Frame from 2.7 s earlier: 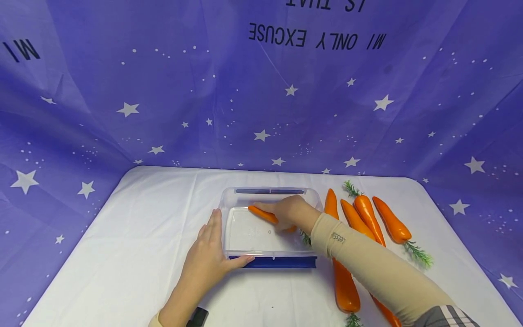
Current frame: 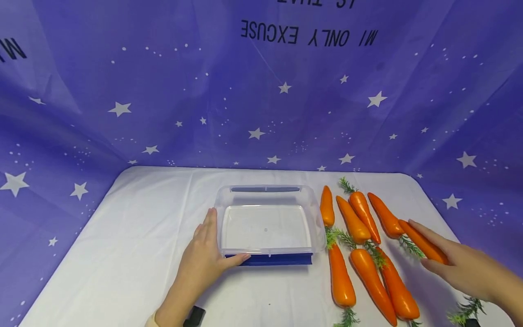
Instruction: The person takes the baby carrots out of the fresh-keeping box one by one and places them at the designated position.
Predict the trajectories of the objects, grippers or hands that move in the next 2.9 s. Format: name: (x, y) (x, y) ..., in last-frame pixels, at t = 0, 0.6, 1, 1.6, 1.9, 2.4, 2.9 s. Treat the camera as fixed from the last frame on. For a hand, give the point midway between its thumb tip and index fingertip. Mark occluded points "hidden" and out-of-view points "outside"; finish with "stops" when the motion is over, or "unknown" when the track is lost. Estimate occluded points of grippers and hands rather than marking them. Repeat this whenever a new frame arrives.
orange carrot with green leaves: (431, 249) (426, 273) (420, 274) (417, 274) (415, 274) (411, 275) (411, 275)
right hand: (412, 239) (408, 267) (404, 270) (401, 271) stops

